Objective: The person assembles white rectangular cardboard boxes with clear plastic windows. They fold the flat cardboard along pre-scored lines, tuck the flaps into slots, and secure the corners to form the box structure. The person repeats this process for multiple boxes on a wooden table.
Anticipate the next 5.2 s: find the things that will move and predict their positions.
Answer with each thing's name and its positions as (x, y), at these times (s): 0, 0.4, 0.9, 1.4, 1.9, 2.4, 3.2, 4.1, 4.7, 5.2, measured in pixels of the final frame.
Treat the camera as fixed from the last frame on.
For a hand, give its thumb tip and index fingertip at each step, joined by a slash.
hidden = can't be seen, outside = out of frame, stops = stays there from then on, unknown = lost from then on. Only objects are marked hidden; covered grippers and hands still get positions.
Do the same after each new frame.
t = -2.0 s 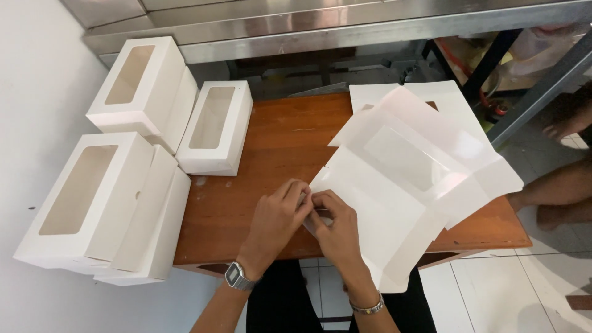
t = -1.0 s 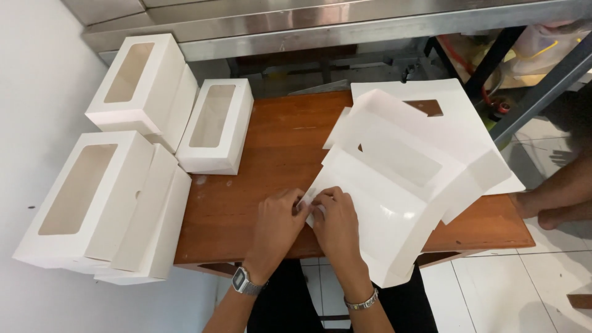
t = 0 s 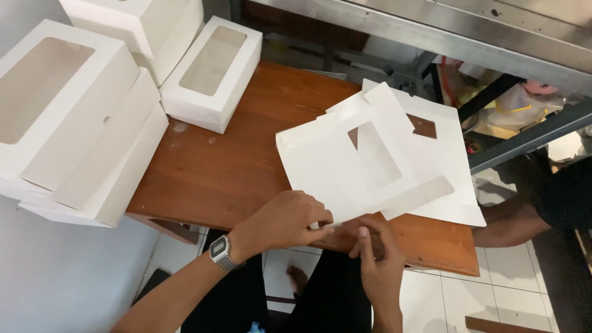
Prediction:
white cardboard box blank with window: (356, 162) (357, 122) (374, 121) (371, 115) (344, 108) (360, 100) (349, 118) (335, 90) (369, 93) (361, 98)
left hand: (332, 230)/(307, 233) (337, 170)/(333, 169) (329, 160)/(322, 166) (334, 166)/(332, 165) (343, 167)/(340, 166) (348, 166)/(349, 162) (342, 184)/(338, 187) (343, 173)/(341, 178) (353, 168)/(357, 175) (355, 166)/(350, 176)
right hand: (363, 228)/(356, 223) (361, 164)/(355, 169) (356, 162)/(361, 169) (346, 174)/(373, 160) (348, 178)/(345, 177) (368, 180)/(362, 178) (354, 193)/(351, 198) (362, 182)/(354, 182) (376, 178)/(369, 175) (378, 178)/(372, 179)

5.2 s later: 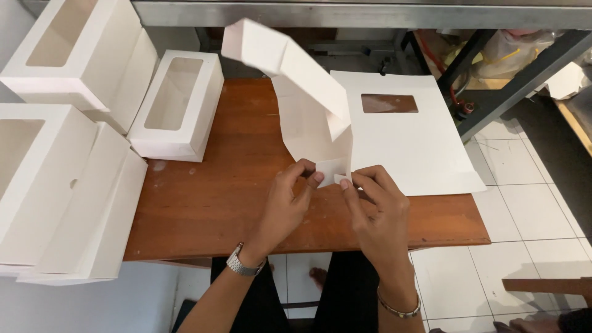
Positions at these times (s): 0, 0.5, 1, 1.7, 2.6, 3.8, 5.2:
white cardboard box blank with window: (310, 104) (309, 110) (301, 113) (323, 104) (394, 125) (327, 114) (328, 137)
left hand: (322, 172)/(322, 181) (330, 179)/(333, 187) (334, 182)/(334, 187) (350, 190)/(352, 200) (385, 194)/(386, 206) (351, 198)/(351, 187) (349, 211)/(348, 202)
right hand: (345, 179)/(341, 181) (347, 186)/(345, 190) (345, 185)/(343, 187) (370, 195)/(367, 197) (395, 202)/(389, 208) (356, 188)/(347, 202) (367, 214)/(352, 213)

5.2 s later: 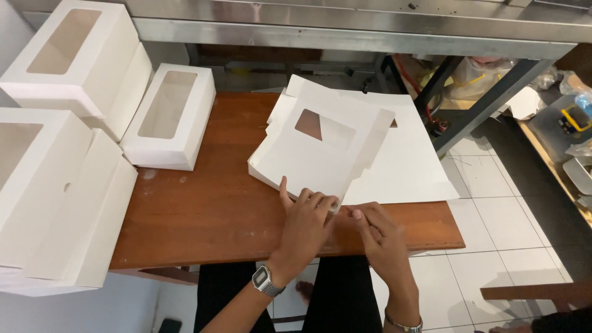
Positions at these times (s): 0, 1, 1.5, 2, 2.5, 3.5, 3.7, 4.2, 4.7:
white cardboard box blank with window: (319, 143) (323, 174) (324, 157) (328, 152) (305, 158) (285, 148) (282, 150) (311, 151) (336, 159)
left hand: (339, 212)/(338, 204) (283, 128)/(278, 105) (297, 112)/(298, 99) (302, 110)/(301, 101) (266, 106)/(263, 107) (306, 115)/(322, 99) (305, 101)/(311, 102) (329, 82)/(318, 85) (301, 94)/(303, 100)
right hand: (356, 213)/(342, 213) (301, 163)/(297, 158) (295, 106)/(294, 103) (299, 107)/(299, 107) (318, 136)/(307, 124) (328, 126)/(327, 113) (328, 131)/(325, 119) (366, 106)/(343, 102) (367, 108)/(368, 100)

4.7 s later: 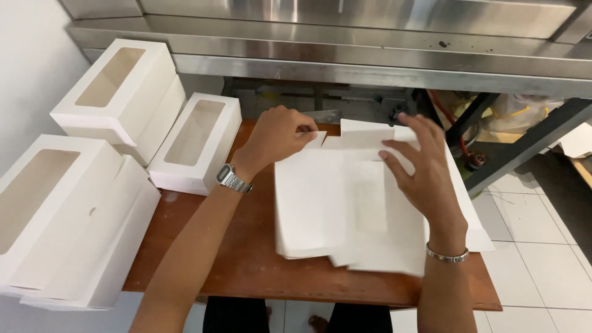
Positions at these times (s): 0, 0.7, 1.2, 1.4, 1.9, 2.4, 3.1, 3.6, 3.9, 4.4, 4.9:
white cardboard box blank with window: (347, 202) (382, 168) (401, 176) (398, 171) (384, 176) (339, 171) (330, 172) (320, 181) (321, 191) (310, 179) (288, 178)
left hand: (314, 134)/(316, 139) (319, 165)/(322, 164) (323, 177)/(334, 178) (320, 169)/(322, 165) (313, 175)/(310, 161) (307, 199)/(305, 157) (312, 205)/(312, 197) (334, 226)/(333, 227) (345, 228)/(332, 232) (340, 200)/(342, 201) (332, 185)/(336, 185)
right hand: (381, 154)/(383, 145) (341, 147)/(337, 155) (346, 140)/(344, 155) (365, 150)/(357, 158) (315, 175)/(322, 175) (311, 200)/(312, 201) (332, 218)/(325, 209) (364, 211)/(385, 205) (369, 209)/(399, 216) (362, 208)/(362, 210) (351, 187)/(351, 183)

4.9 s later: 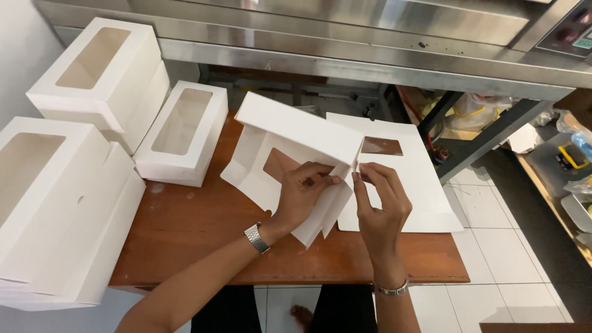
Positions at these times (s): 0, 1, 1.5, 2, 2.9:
white cardboard box blank with window: (296, 165) (287, 172) (279, 165) stops
left hand: (337, 172)/(340, 171) (334, 166)/(337, 157) (325, 165)/(326, 166) (320, 161)/(323, 167) (326, 171)/(328, 165)
right hand: (358, 172)/(359, 169) (345, 167)/(344, 163) (335, 167)/(333, 162) (329, 166)/(330, 166) (334, 168)/(334, 168)

